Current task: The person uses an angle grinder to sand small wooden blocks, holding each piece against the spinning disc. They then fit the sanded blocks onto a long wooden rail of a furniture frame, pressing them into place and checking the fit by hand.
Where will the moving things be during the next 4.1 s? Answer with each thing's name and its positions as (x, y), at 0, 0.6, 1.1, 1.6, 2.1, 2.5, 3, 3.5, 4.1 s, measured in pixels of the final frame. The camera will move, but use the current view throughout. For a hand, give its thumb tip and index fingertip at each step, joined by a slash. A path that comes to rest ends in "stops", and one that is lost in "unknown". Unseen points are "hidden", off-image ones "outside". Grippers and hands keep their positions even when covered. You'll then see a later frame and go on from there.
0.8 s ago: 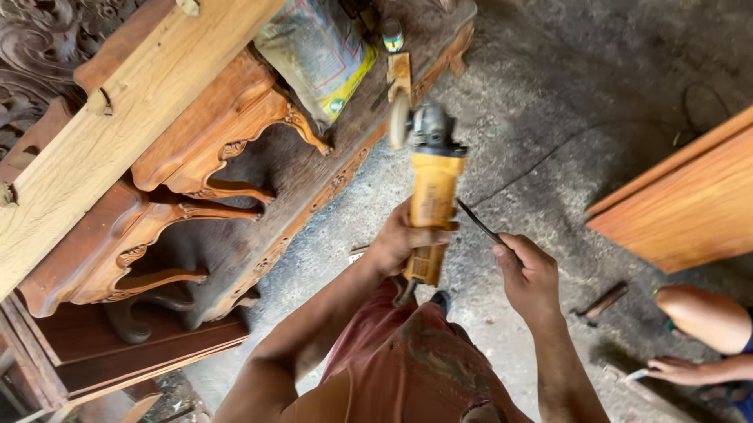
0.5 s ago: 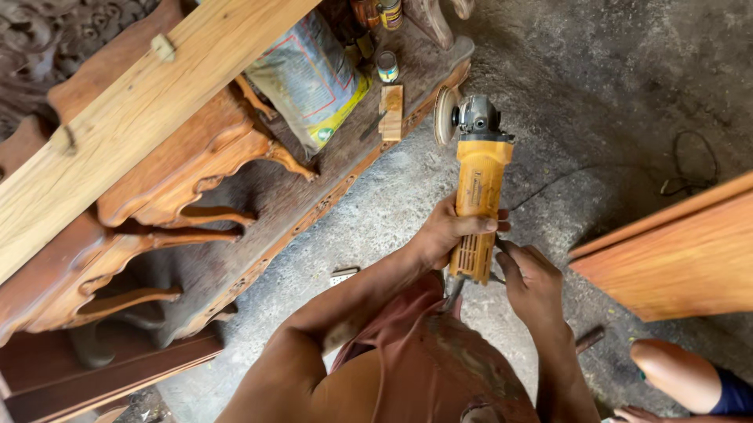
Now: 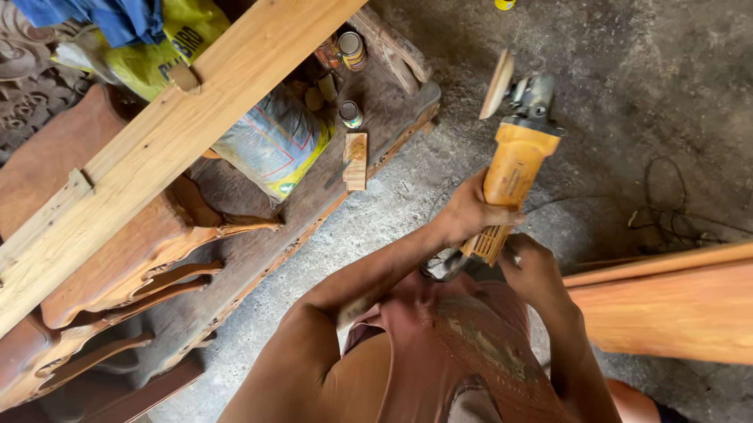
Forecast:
yellow angle grinder with sanding disc and cord: (515, 162) outside outside outside outside outside outside outside outside
left hand: (520, 218)/(514, 179) (671, 31)/outside outside outside outside outside outside outside outside
right hand: (500, 250)/(503, 241) (628, 100)/(634, 74) outside outside outside outside outside outside outside

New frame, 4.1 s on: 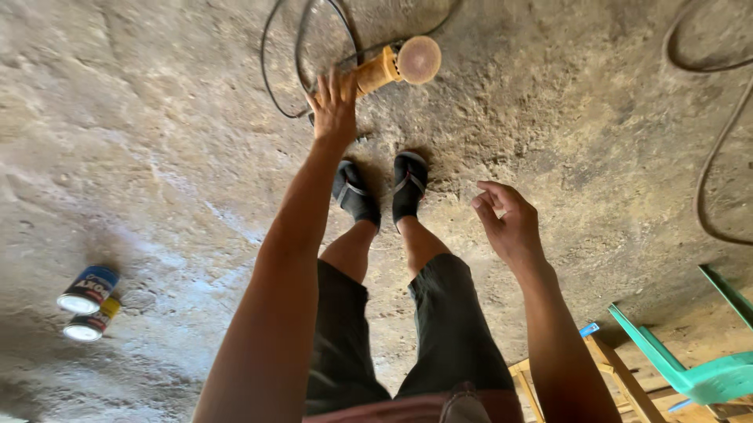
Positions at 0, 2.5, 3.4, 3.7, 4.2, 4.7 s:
left hand: (352, 110)/(356, 63) (509, 59)/(505, 58) (359, 343)/(358, 304) outside outside outside

